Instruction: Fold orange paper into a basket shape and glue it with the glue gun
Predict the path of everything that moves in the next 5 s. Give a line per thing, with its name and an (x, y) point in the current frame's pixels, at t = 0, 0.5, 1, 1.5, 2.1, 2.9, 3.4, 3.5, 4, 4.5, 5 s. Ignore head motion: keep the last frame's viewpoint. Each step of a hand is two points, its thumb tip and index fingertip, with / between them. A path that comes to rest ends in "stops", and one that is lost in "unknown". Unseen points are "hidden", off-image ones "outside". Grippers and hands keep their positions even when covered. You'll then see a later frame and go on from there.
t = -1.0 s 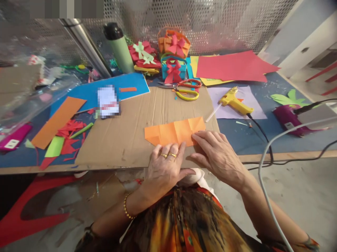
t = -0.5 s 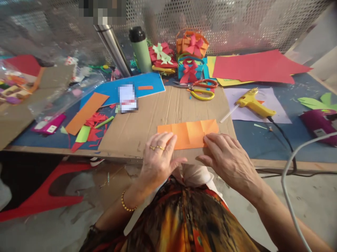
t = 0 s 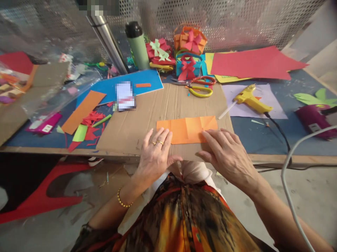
creased orange paper sheet: (187, 130) (187, 130) (187, 130) (187, 130) (187, 130) (188, 130) (183, 124) (186, 125) (187, 119) (187, 97) (190, 96)
left hand: (183, 158)/(174, 132) (197, 167)/(188, 141) (197, 161)/(194, 139) (192, 165)/(184, 140) (186, 157)/(178, 139) (185, 162)/(186, 137) (176, 137)/(168, 126) (172, 133)/(167, 127) (175, 124)/(172, 127) (182, 105)/(179, 99) (183, 87)/(188, 99)
right hand: (196, 153)/(200, 135) (192, 160)/(196, 137) (191, 161)/(195, 139) (191, 159)/(195, 139) (189, 160)/(195, 139) (200, 154)/(196, 137) (179, 118)/(183, 112) (180, 117)/(183, 114) (186, 110)/(186, 109) (195, 90)/(197, 97) (177, 103)/(177, 106)

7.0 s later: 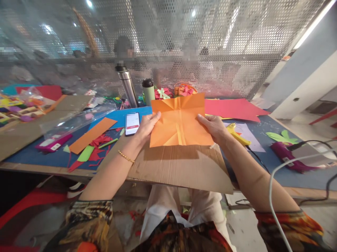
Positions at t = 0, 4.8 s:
creased orange paper sheet: (179, 122) (179, 139)
left hand: (164, 111)/(162, 120) (167, 135)/(160, 132)
right hand: (194, 114)/(197, 124) (194, 125)/(192, 122)

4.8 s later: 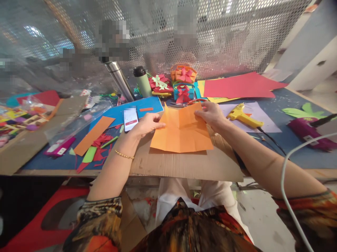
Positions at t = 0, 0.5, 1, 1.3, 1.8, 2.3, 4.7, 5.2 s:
creased orange paper sheet: (181, 130) (181, 130) (183, 129) (186, 126) (190, 124) (192, 134) (193, 146) (194, 147)
left hand: (167, 126)/(159, 125) (169, 123)/(163, 124) (171, 124)/(165, 125) (172, 128)/(169, 125) (174, 131)/(170, 127) (175, 129)/(172, 126) (177, 132)/(199, 133) (176, 133)/(198, 135)
right hand: (195, 112)/(193, 109) (191, 111)/(192, 110) (192, 112)/(196, 114) (193, 112)/(193, 114) (195, 118)/(194, 110) (205, 119)/(196, 108) unknown

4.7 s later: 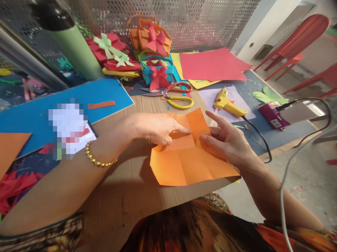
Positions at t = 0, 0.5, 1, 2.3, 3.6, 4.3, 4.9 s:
creased orange paper sheet: (190, 154) (190, 154) (191, 154) (187, 148) (184, 149) (182, 148) (185, 144)
left hand: (166, 141)/(191, 133) (164, 142)/(189, 135) (164, 144)/(186, 139) (168, 131)/(169, 135) (171, 129)/(175, 127) (171, 137)/(163, 132) (164, 132)/(178, 127)

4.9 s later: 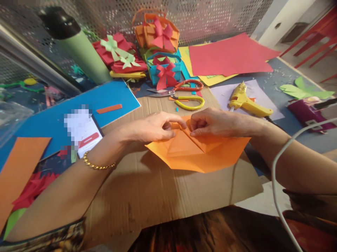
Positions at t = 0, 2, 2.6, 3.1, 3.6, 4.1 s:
left hand: (172, 136)/(186, 130) (174, 136)/(180, 129) (175, 135)/(183, 129) (176, 135)/(182, 129) (177, 135)/(174, 137) (177, 135)/(186, 132)
right hand: (191, 133)/(197, 134) (189, 126)/(186, 126) (189, 126)/(185, 123) (191, 131)/(197, 136) stops

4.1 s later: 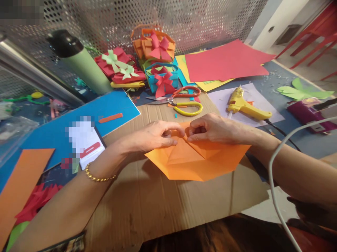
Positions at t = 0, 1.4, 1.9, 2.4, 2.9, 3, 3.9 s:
creased orange paper sheet: (193, 157) (189, 152) (192, 157) (191, 165) stops
yellow hot glue gun: (245, 106) (237, 102) (227, 106) (216, 111) (202, 116) (201, 117) (200, 118)
left hand: (177, 142)/(186, 138) (176, 142)/(171, 140) (176, 144)/(170, 142) (170, 144)/(164, 143) (166, 145)/(161, 142) stops
right hand: (189, 138)/(195, 141) (240, 109)/(250, 110) unknown

